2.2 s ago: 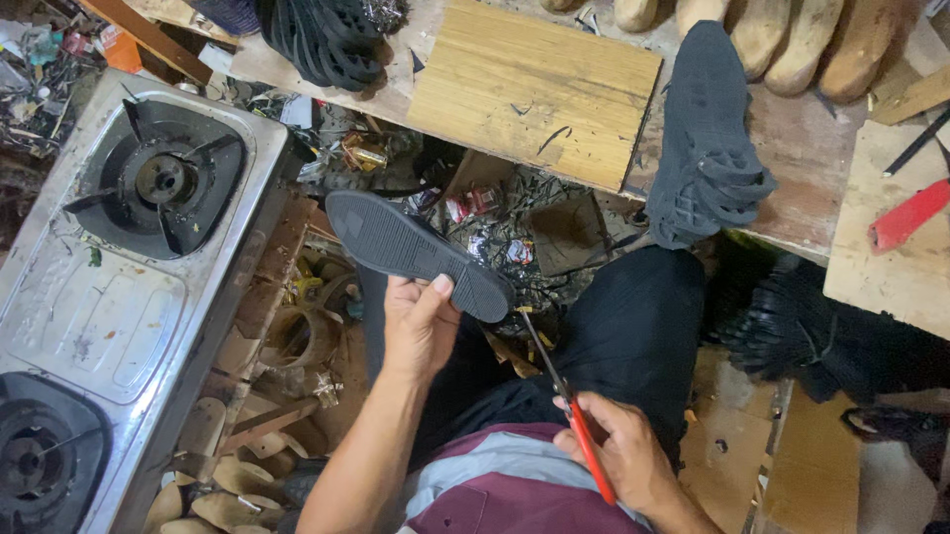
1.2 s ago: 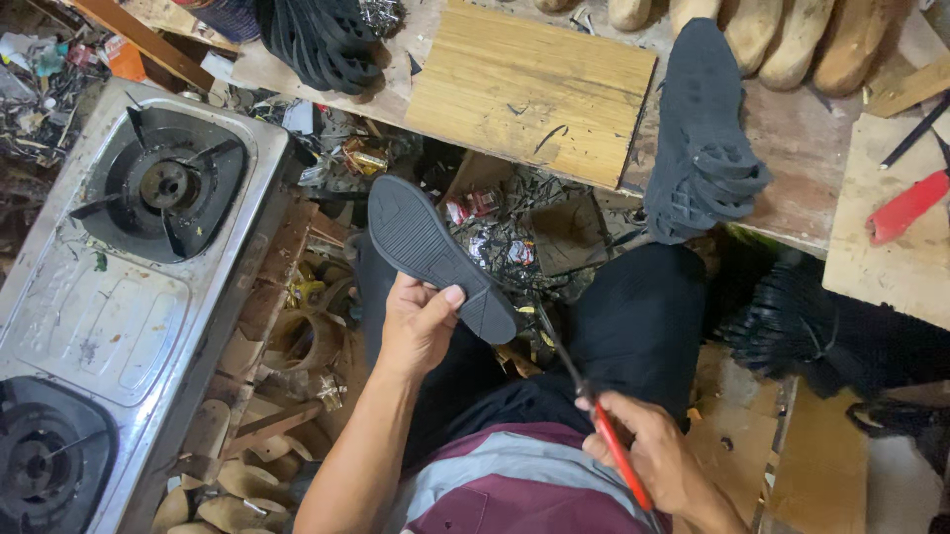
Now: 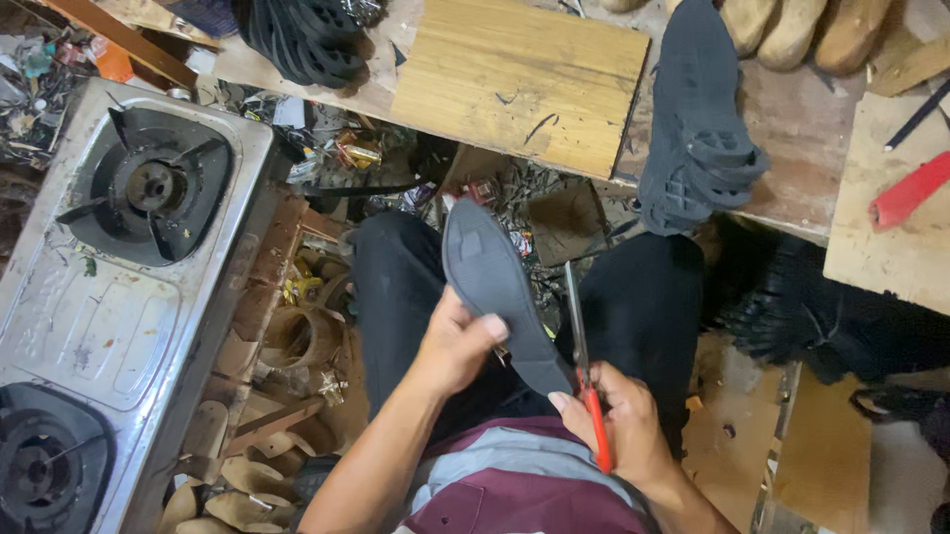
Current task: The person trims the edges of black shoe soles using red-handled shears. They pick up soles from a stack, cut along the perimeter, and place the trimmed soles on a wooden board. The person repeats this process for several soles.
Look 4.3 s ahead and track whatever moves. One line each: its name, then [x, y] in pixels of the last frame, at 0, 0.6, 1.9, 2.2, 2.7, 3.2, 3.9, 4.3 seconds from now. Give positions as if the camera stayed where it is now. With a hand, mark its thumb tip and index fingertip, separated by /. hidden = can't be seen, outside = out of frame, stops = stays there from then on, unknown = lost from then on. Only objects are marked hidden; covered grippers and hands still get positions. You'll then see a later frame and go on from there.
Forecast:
red-handled shears: [585, 378] [567, 367] [562, 374] [562, 371] [563, 372] [552, 370] [570, 375] [599, 397]
black shoe sole: [502, 297] [501, 310] [496, 319] [494, 319] [490, 318] [500, 337] [494, 333] [479, 343]
left hand: [498, 324]/[487, 266] [484, 312]/[479, 277] [480, 317]/[488, 280] [478, 315]/[486, 276] [474, 311]/[479, 269] [485, 330]/[494, 291] [484, 332]/[496, 297] [476, 342]/[496, 307]
right hand: [559, 399]/[572, 389] [543, 401]/[575, 360] [540, 413]/[569, 386] [545, 403]/[565, 369] [544, 408]/[569, 382] [530, 410]/[558, 366] [548, 426]/[579, 380] [583, 452]/[610, 407]

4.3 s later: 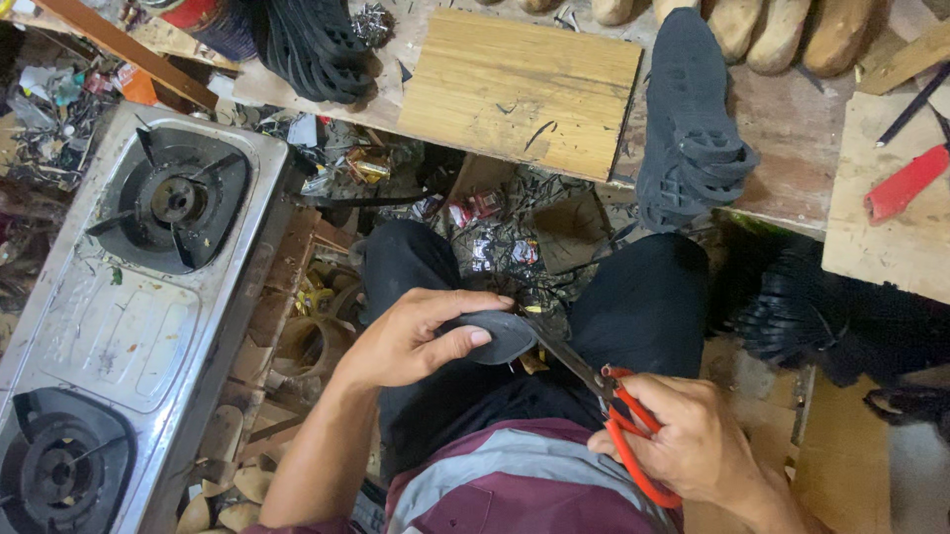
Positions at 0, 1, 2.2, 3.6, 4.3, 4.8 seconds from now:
red-handled shears: [606, 392] [599, 400] [605, 405] [579, 391] [567, 377] [576, 391]
black shoe sole: [487, 338] [476, 361] [485, 367] [432, 258] [452, 286] [452, 300]
left hand: [484, 338]/[503, 304] [481, 376]/[516, 298] [497, 391]/[542, 305] [447, 283]/[423, 240] [466, 319]/[448, 273] [454, 308]/[447, 275]
right hand: [591, 446]/[617, 401] [598, 463]/[607, 396] [608, 464]/[633, 419] [571, 436]/[585, 405] [550, 419]/[572, 378] [564, 433]/[588, 403]

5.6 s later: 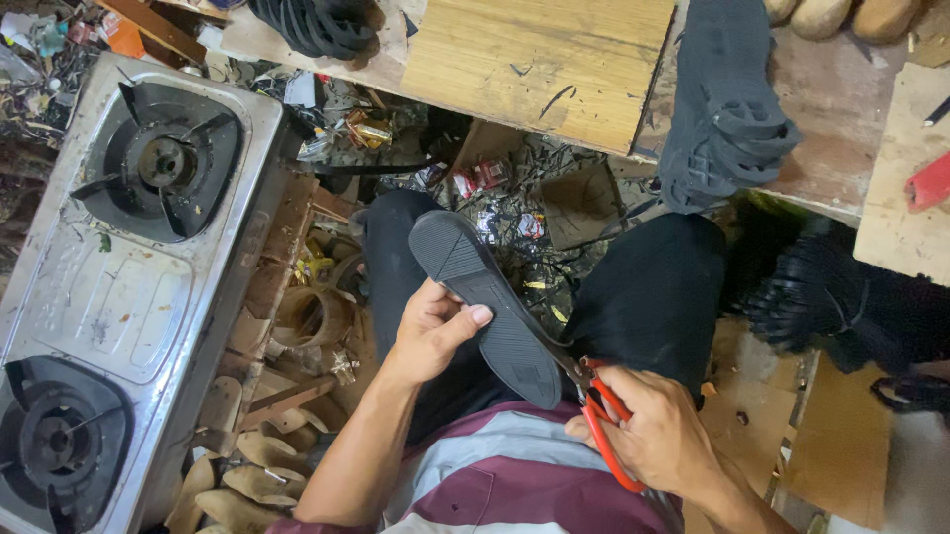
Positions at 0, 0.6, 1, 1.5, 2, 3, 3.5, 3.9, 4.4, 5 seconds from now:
red-handled shears: [582, 380] [584, 388] [589, 377] [582, 369] [592, 356] [577, 357] [601, 382] [578, 332] [634, 335] [635, 314]
black shoe sole: [484, 309] [487, 311] [529, 343] [521, 337] [536, 331] [508, 329] [496, 336] [481, 334] [517, 317] [479, 108]
left hand: [484, 315]/[482, 277] [486, 302]/[485, 266] [524, 330]/[528, 299] [518, 322]/[523, 289] [509, 306]/[523, 272] [487, 327]/[507, 284] [477, 343]/[498, 300] [449, 239]/[482, 204] [439, 214]/[499, 196] [410, 145]/[397, 97]
right hand: [569, 426]/[590, 387] [574, 428]/[575, 394] [576, 395]/[579, 375] [581, 400]/[576, 389] [568, 401]/[568, 379] [559, 407]/[582, 364] [582, 439]/[631, 401] [558, 382]/[562, 341] [586, 384]/[596, 348] [598, 343]/[606, 323]

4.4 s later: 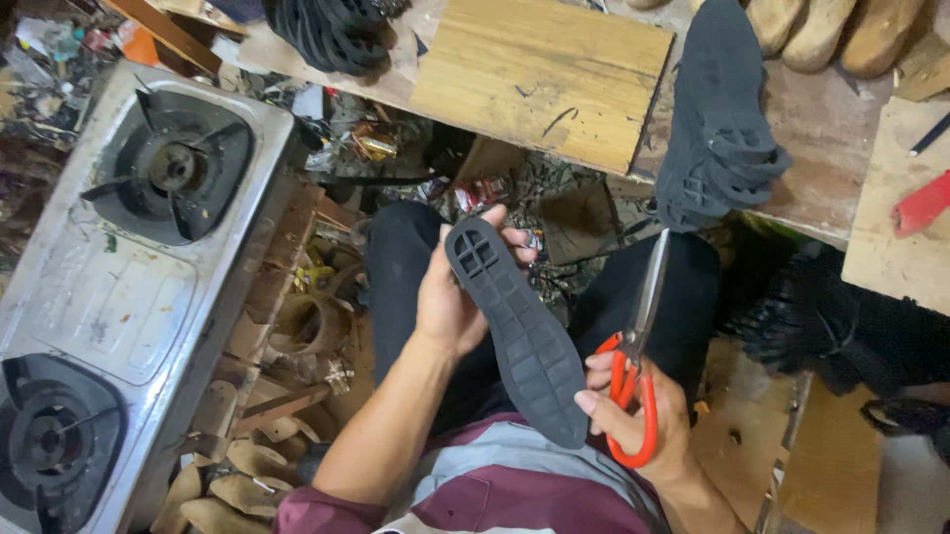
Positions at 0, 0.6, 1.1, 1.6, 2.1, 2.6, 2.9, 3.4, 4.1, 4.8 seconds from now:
red-handled shears: [631, 352] [631, 332] [577, 338] [575, 338] [583, 335] [623, 343] [595, 356] [629, 335] [697, 333] [596, 382]
black shoe sole: [518, 331] [487, 129] [499, 65] stops
black shoe sole: [727, 85] [727, 85] [727, 85] [727, 85] [737, 93] [515, 252] [530, 295] [567, 359] [561, 300] [472, 257]
left hand: [444, 228]/[503, 213] [419, 161]/[408, 116] [472, 135]/[444, 111] [685, 202]/[680, 142] [663, 137]/[683, 91] [459, 229]/[470, 211] [489, 277]/[502, 258] [554, 345]/[569, 335] [543, 346]/[561, 307] [483, 309]/[472, 254]
right hand: [584, 399]/[594, 363] [595, 359]/[603, 339] [558, 365]/[575, 349] [556, 363]/[573, 351] [562, 362]/[579, 352] [591, 363]/[605, 337] [571, 393]/[599, 352] [584, 371]/[607, 337] [609, 351]/[610, 333] [574, 424]/[605, 387]

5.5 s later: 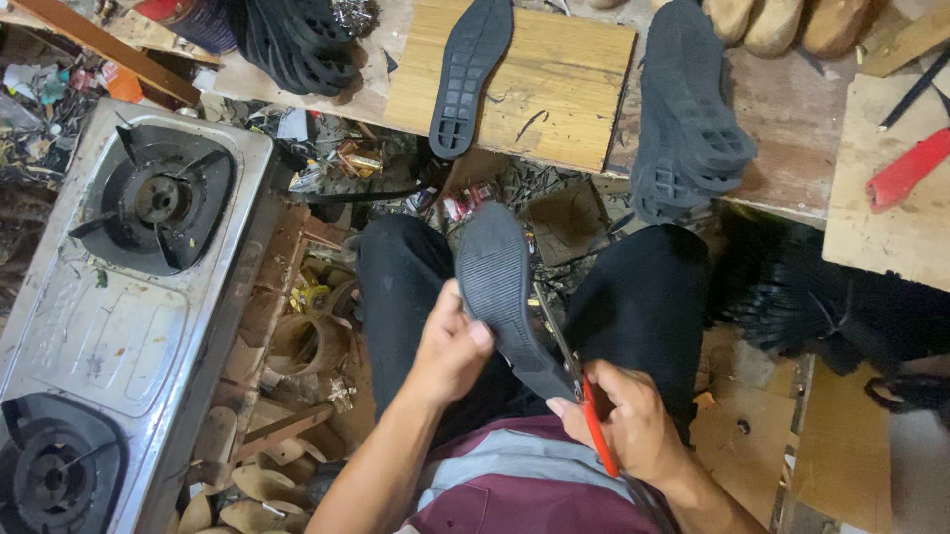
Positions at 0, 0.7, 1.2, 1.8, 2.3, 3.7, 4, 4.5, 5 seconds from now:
red-handled shears: [580, 386] [565, 360] [572, 367] [577, 374] [589, 385] [602, 401] [601, 407] [618, 393] [624, 336]
black shoe sole: [505, 304] [500, 319] [495, 332] [502, 338] [486, 331] [467, 372] [472, 379] [492, 387] [539, 347]
left hand: [494, 334]/[487, 283] [482, 319]/[478, 293] [476, 327]/[478, 300] [482, 340]/[490, 308] [467, 330]/[482, 304] [463, 383]/[501, 313] [467, 391]/[509, 321] [490, 397]/[530, 317] [503, 374]/[553, 380]
right hand: [556, 407]/[574, 392] [536, 401]/[571, 355] [553, 412]/[578, 374] [557, 420]/[584, 384] [581, 432]/[595, 405] [600, 458]/[630, 414] [606, 466]/[630, 418] [602, 451]/[603, 398] [576, 376]/[580, 359]

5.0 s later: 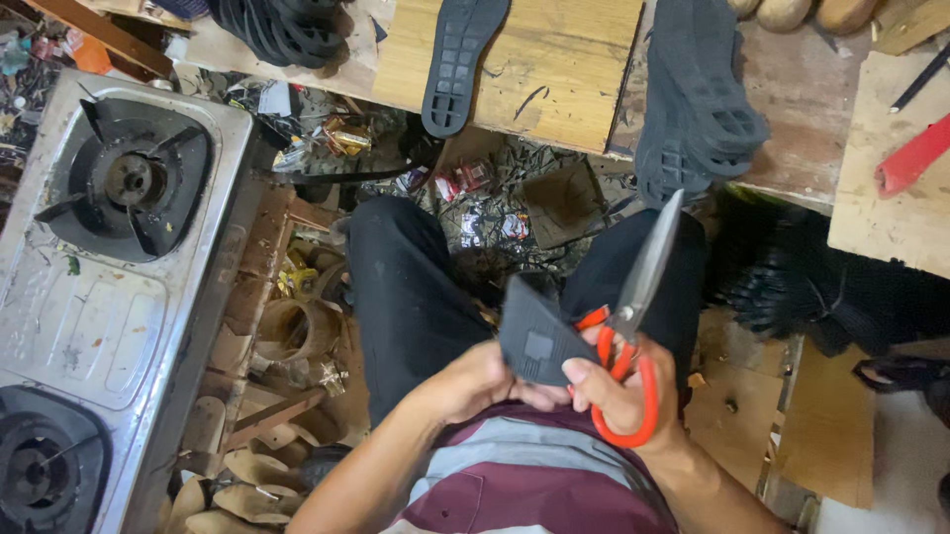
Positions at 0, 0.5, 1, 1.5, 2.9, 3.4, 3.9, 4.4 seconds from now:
red-handled shears: [623, 323] [572, 382] [557, 377] [560, 381] [554, 381] [550, 382] [543, 385] [539, 375]
black shoe sole: [537, 335] [405, 259] [422, 282] [442, 297] [452, 313] [450, 312] [472, 340] [478, 357]
left hand: [501, 364]/[551, 368] [415, 279]/[404, 242] [431, 303]/[425, 267] [451, 322]/[450, 284] [462, 338]/[456, 294] [447, 316]/[445, 285] [471, 333]/[469, 297] [478, 337]/[479, 301]
right hand: [574, 364]/[578, 347] [561, 428]/[572, 385] [542, 425]/[561, 386] [542, 426]/[565, 391] [537, 430]/[567, 389] [536, 431]/[562, 387] [528, 420]/[547, 403] [530, 402]/[544, 386]

